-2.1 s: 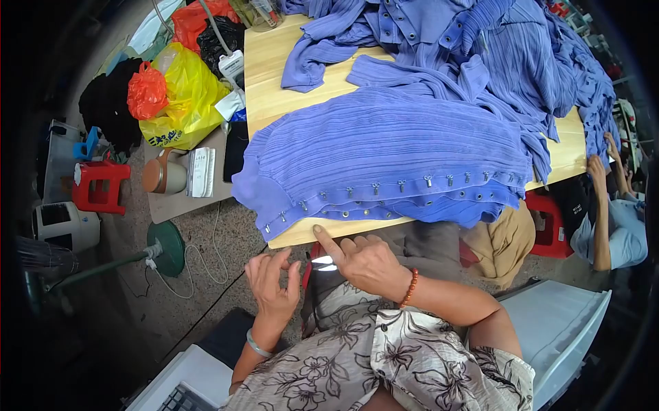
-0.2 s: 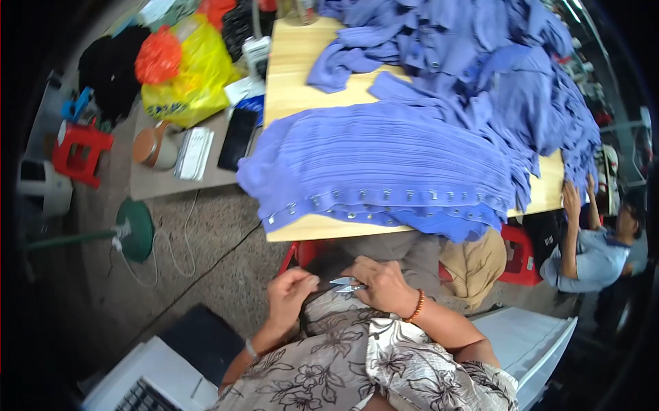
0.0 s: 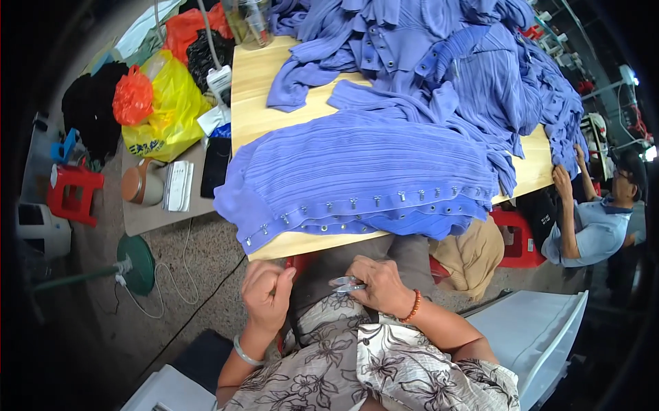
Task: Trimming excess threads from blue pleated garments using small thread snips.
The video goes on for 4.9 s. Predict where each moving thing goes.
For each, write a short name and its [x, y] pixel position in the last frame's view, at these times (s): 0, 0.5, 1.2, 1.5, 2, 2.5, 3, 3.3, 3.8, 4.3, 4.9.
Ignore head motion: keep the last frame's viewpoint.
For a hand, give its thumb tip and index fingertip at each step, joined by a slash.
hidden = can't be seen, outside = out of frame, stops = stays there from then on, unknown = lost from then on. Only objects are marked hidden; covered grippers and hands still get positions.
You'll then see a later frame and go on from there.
small metal thread snips: [348, 285] [376, 259] [371, 232] [351, 219] [378, 213] [403, 207] [391, 218] [365, 226] [336, 223] [323, 219] [335, 210]
blue pleated garment with metal hooks: [357, 170] [357, 170] [357, 170] [363, 171] [370, 166] stops
left hand: [293, 269]/[283, 283] [331, 205]/[334, 192] [322, 213]/[324, 208] [325, 221]/[327, 214] [331, 251]/[334, 248] [247, 243]/[238, 246] [302, 211]/[303, 204] [297, 219]/[299, 212] [299, 221]/[301, 215] [302, 224]/[302, 216] [293, 222]/[294, 221]
right hand: [346, 289]/[350, 278] [366, 260]/[372, 245] [363, 247]/[370, 214] [356, 233]/[359, 203] [365, 224]/[368, 197] [399, 217]/[409, 196] [384, 228]/[394, 204] [364, 237]/[369, 211] [338, 236]/[340, 208] [326, 232]/[329, 203] [335, 223]/[342, 193]

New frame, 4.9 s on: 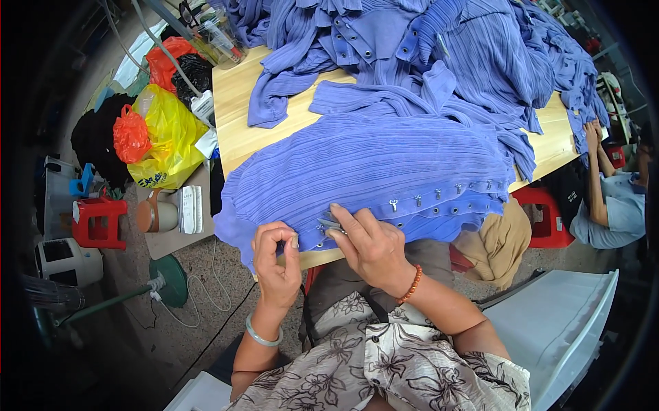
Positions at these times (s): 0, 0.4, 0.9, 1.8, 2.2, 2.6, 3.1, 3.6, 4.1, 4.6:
small metal thread snips: [331, 223] [309, 240] [300, 241] [382, 246] [387, 241] [373, 235] [354, 230] [366, 227] [363, 227] [367, 234]
blue pleated garment with metal hooks: [364, 171] [362, 171] [362, 172] [376, 163] [376, 163] [376, 163] [376, 163] [376, 171] stops
left hand: [292, 239]/[292, 238] [287, 240]/[286, 238] [287, 243]/[284, 239] [350, 279]/[349, 261] [340, 217]/[341, 205] [318, 220]/[321, 211] [316, 215]/[318, 213] [333, 228]/[336, 227] [352, 242]/[352, 241] [354, 244]/[353, 243]
right hand: [333, 235]/[335, 206] [317, 255]/[312, 227] [312, 254]/[307, 227] [380, 256]/[385, 230] [384, 251]/[391, 225] [369, 245]/[373, 221] [360, 238]/[365, 219] [367, 241]/[373, 215] stops

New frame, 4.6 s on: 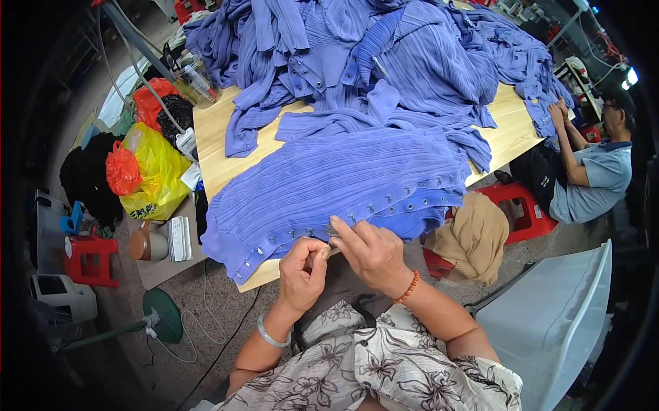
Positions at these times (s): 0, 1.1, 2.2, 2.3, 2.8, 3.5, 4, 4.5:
small metal thread snips: [334, 238] [392, 216] [378, 224] [374, 225] [345, 219] [409, 207] [401, 218] [366, 211]
blue pleated garment with metal hooks: [333, 186] [344, 179] [356, 175] [356, 175] [352, 176] [350, 176] [362, 169] [368, 169]
left hand: [324, 251]/[323, 250] [342, 236]/[324, 229] [326, 216]/[328, 213] [325, 218]/[327, 215] [322, 219]/[323, 217] [372, 282]/[361, 278] [351, 197]/[347, 194] [340, 210]/[340, 209]
right hand: [337, 241]/[334, 217] [389, 225]/[397, 205] [375, 235]/[382, 210] [371, 235]/[378, 210] [348, 232]/[349, 204] [405, 218]/[414, 199] [398, 227]/[406, 206] [366, 225]/[374, 198]

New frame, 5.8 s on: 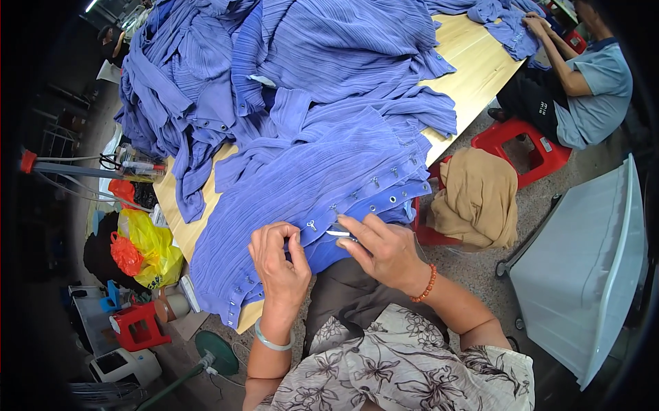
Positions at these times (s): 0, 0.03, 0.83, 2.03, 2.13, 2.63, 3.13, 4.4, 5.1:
small metal thread snips: [341, 232] [340, 233] [362, 206] [358, 223] [359, 224] [364, 218] [332, 229] [392, 203] [355, 194]
blue pleated garment with metal hooks: [297, 193] [297, 193] [294, 195] [297, 191] [297, 191] [303, 182] [290, 191] [306, 178] [316, 165]
left hand: [295, 237]/[294, 233] [295, 238]/[294, 234] [372, 317]/[366, 317] [325, 221]/[319, 210] [323, 220]/[319, 209] [319, 218]/[321, 215] [316, 233]/[316, 231] [340, 211]/[339, 195] [321, 194]/[321, 193]
right hand: [343, 245]/[343, 217] [341, 246]/[341, 219] [362, 217]/[366, 194] [359, 235]/[360, 208] [360, 236]/[362, 209] [363, 229]/[365, 203] [339, 237]/[340, 211] [390, 212]/[397, 188] [357, 210]/[364, 185]

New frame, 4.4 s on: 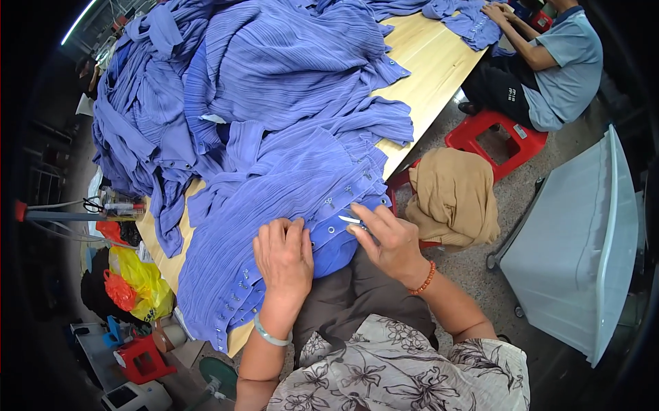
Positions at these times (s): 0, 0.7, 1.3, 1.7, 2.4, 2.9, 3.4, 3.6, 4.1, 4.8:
small metal thread snips: [353, 220] [316, 216] [336, 230] [315, 240] [334, 217] [362, 208] [370, 176] [376, 169] [377, 189] [390, 197]
blue pleated garment with metal hooks: [268, 207] [275, 193] [270, 209] [272, 207] [270, 209] [270, 209] [275, 199] [276, 190] [261, 222] [268, 210]
left hand: [304, 234]/[300, 218] [285, 219]/[285, 218] [287, 242]/[287, 243] [294, 246]/[294, 245] [288, 263]/[291, 261] [328, 251]/[321, 246] [319, 223]/[315, 208] [322, 216]/[318, 201] [323, 217]/[323, 216] [308, 219]/[313, 219]
right hand: [353, 229]/[356, 205] [319, 231]/[323, 206] [338, 243]/[338, 218] [321, 253]/[320, 226] [338, 230]/[338, 209] [360, 217]/[368, 191] [359, 181]/[366, 177] [368, 174]/[373, 168] [368, 191]/[371, 182] [378, 202]/[381, 183]

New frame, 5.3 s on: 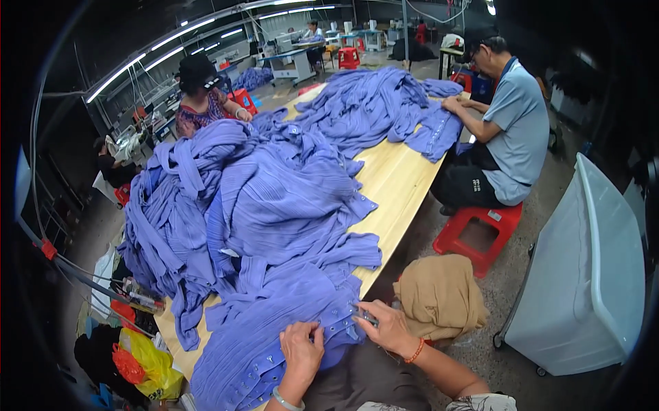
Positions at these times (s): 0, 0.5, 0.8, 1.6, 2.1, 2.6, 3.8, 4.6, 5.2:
small metal thread snips: [364, 314] [365, 321] [354, 322] [353, 324] [347, 326] [345, 327] [344, 328] [346, 329] [328, 331]
blue pleated garment with metal hooks: [270, 325] [261, 340] [258, 332] [273, 316] stops
right hand: [356, 321]/[358, 305] [359, 326]/[356, 311] [348, 328]/[349, 311] [351, 332]/[352, 312] [347, 334]/[347, 314] [344, 336]/[345, 316] [345, 337]/[344, 316] [347, 337]/[346, 316] [333, 339]/[330, 318]

